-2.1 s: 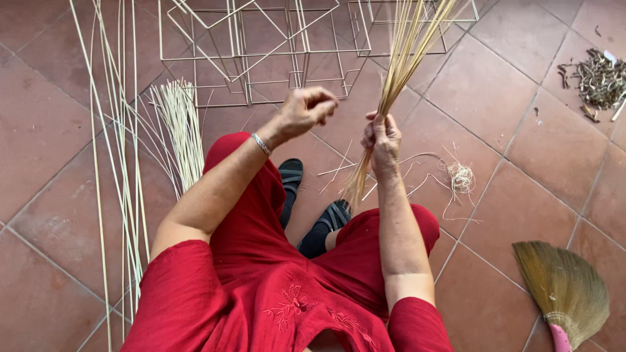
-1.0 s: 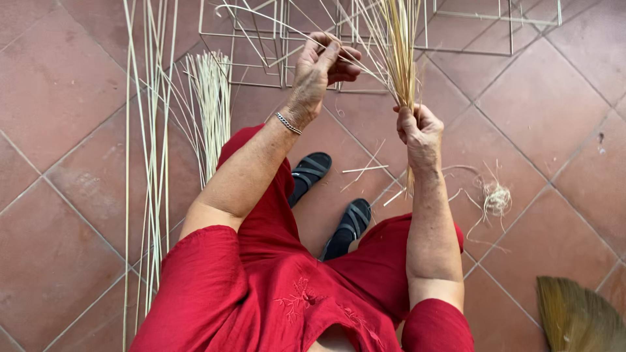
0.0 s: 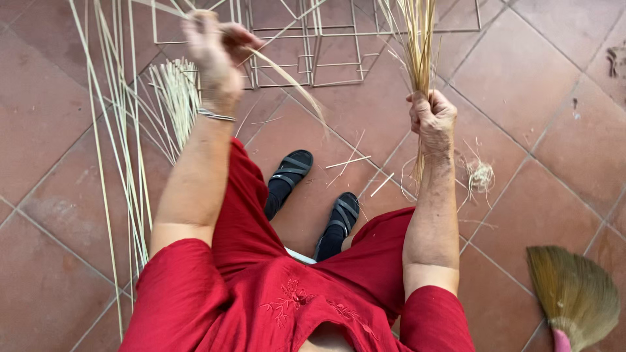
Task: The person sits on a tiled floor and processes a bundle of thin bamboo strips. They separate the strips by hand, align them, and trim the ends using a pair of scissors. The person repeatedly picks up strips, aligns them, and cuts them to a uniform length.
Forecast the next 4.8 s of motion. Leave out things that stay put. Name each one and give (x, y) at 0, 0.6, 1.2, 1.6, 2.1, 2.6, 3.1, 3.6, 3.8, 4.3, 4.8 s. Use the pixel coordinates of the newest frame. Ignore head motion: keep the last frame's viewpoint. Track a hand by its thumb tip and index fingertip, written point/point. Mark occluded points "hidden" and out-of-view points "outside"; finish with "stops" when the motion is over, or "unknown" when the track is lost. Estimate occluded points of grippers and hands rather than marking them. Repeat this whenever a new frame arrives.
bundle of thin bamboo strips: (421, 80) (389, 86) (424, 88) (384, 95) (425, 91) (389, 88) (384, 92) (401, 93) (406, 94) (478, 98) (369, 97)
bundle of long pale bamboo strips: (235, 41) (312, 43) (207, 58) (306, 60) (219, 40) (295, 54) (283, 56) (255, 57) (249, 57) (225, 52) (292, 70)
left hand: (202, 15)/(211, 15) (313, 35)/(328, 42) (166, 14)/(179, 18) (310, 37)/(317, 31) (174, 9)/(187, 10) (311, 36)/(311, 25) (290, 26)/(296, 30) (249, 21)/(256, 29) (230, 20)/(238, 32) (174, 22)/(188, 27) (270, 37)/(279, 42)
right hand: (418, 93)/(412, 102) (386, 103)/(385, 110) (413, 99)/(414, 102) (379, 114)/(383, 116) (416, 101)/(416, 106) (382, 106)/(387, 108) (379, 105)/(378, 112) (395, 105)/(392, 113) (400, 105)/(398, 111) (467, 100)/(462, 110) (346, 103)/(352, 94)

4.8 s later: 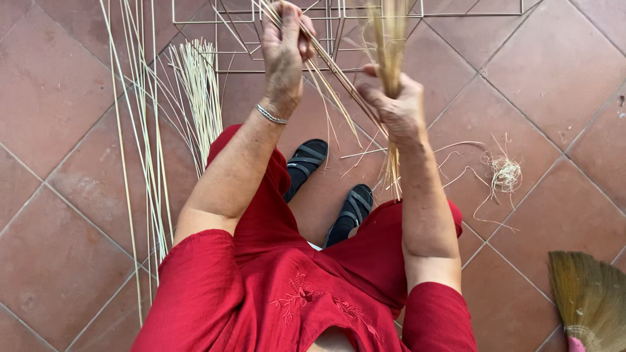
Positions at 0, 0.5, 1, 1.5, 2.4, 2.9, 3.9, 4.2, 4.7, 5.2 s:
bundle of thin bamboo strips: (390, 78) (459, 77) (428, 68) (410, 74) (442, 81) (398, 74) (405, 74) (408, 70) (422, 77) (480, 83)
bundle of long pale bamboo strips: (308, 47) (253, 28) (309, 56) (310, 52) (281, 54) (315, 50) (307, 55) (307, 57) (297, 57) (226, 45)
left hand: (285, 10)/(295, 15) outside (305, 7)/outside (297, 7)/(313, 19) (249, 0)/(269, 13) (320, 14)/(325, 6) (294, 10)/(304, 17) (297, 12)/(306, 24) (272, 12)/(282, 21) outside
right hand: (365, 84)/(371, 74) (432, 75)/(445, 74) (426, 81)/(420, 95) (409, 87)/(402, 99) (444, 85)/(436, 93) (404, 85)/(392, 98) (394, 80)/(393, 83) (401, 76)/(390, 86) (415, 75)/(408, 83) (468, 77)/(461, 82)

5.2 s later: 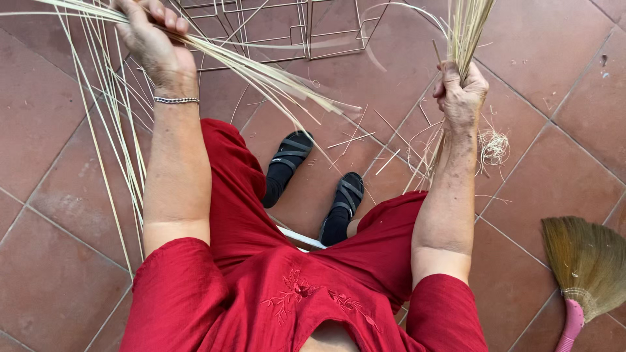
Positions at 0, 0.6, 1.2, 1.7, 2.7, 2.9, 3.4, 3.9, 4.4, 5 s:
bundle of thin bamboo strips: (459, 65) (383, 74) (463, 71) (373, 73) (371, 79) (377, 68) (369, 73) (414, 70) (408, 65) (370, 72)
bundle of long pale bamboo strips: (201, 45) (300, 52) (231, 44) (301, 63) (281, 59) (290, 67) (297, 59) (249, 49) (257, 53) (291, 49)
left hand: outside/(145, 1) (295, 3)/(317, 14) outside/(190, 6) (302, 23)/(311, 4) (267, 13)/(280, 21) (268, 6)/(285, 17) (301, 11)/(311, 14) outside/(211, 9) (213, 0)/(236, 12) (306, 17)/(315, 16)
right hand: (446, 60)/(440, 65) (371, 79)/(366, 79) (451, 68)/(441, 70) (357, 80)/(351, 76) (366, 76)/(357, 73) (377, 68)/(366, 77) (369, 75)/(357, 83) (414, 65)/(403, 75) (403, 65)/(398, 74) (366, 78)/(359, 89)

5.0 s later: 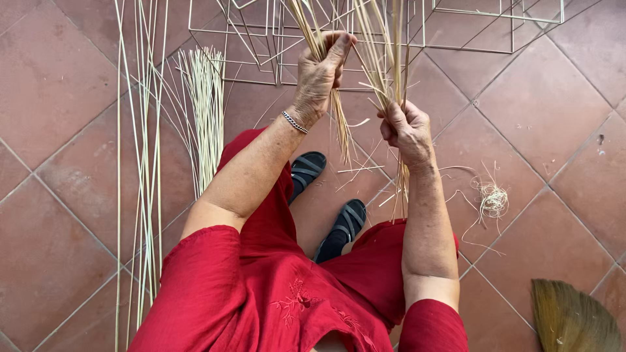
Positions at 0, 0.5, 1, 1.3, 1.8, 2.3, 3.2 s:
bundle of thin bamboo strips: (395, 100) (418, 102) (433, 104) (470, 116) (415, 107) (408, 109) (464, 111)
bundle of long pale bamboo strips: (326, 68) (314, 77) (308, 72) (279, 65) (315, 77) (328, 79) (296, 73)
left hand: (346, 43)/(352, 43) (301, 17)/(307, 33) (288, 19)/(296, 36) (236, 16)/(244, 30) (307, 23)/(325, 32) (348, 44)/(353, 49) (276, 23)/(280, 41)
right hand: (391, 104)/(382, 114) (401, 100)/(396, 103) (419, 97)/(409, 103) (456, 103)/(447, 107) (399, 109)/(398, 109) (397, 103)/(388, 103) (455, 105)/(449, 102)

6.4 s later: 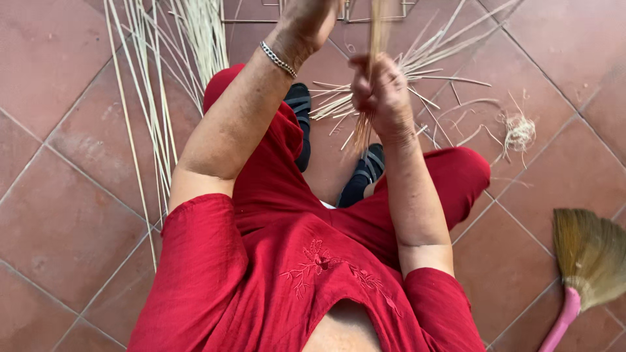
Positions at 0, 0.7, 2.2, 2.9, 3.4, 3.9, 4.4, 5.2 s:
bundle of long pale bamboo strips: (375, 39) (439, 65) (439, 28) (423, 29) (444, 60) (444, 71) (452, 67) (446, 78)
left hand: outside/(350, 8) (346, 99)/(352, 109) (348, 78)/(353, 92) (346, 81)/(352, 82) (341, 78)/(351, 82) (353, 100)/(359, 93) (338, 43)/(327, 14) (326, 55)/(342, 60)
right hand: (379, 61)/(358, 63) (456, 54)/(451, 37) (392, 55)/(394, 39) (404, 55)/(391, 43) (424, 61)/(422, 55) (431, 62)/(418, 61) (427, 65)/(414, 71) (442, 63)/(430, 67)

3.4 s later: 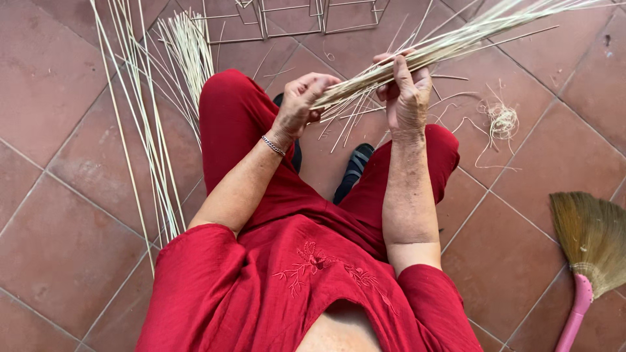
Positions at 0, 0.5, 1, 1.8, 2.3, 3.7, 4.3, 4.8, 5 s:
bundle of long pale bamboo strips: (421, 57) (422, 67) (429, 62) (424, 73) (414, 75) (423, 58) (434, 97) (496, 103) (490, 97)
left hand: (326, 79)/(337, 83) (340, 100)/(346, 93) (321, 47)/(309, 21) (310, 58)/(327, 63) (308, 58)/(339, 65) (356, 98)/(360, 102) (356, 85)/(366, 86) (313, 107)/(312, 104) (315, 116)/(313, 109)
right hand: (402, 58)/(400, 53) (409, 59)/(397, 59) (405, 61)/(394, 69) (419, 60)/(410, 64) (396, 65)/(391, 68) (395, 67)/(385, 69) (479, 75)/(462, 84) (521, 91)/(516, 81) (507, 90)/(500, 83)

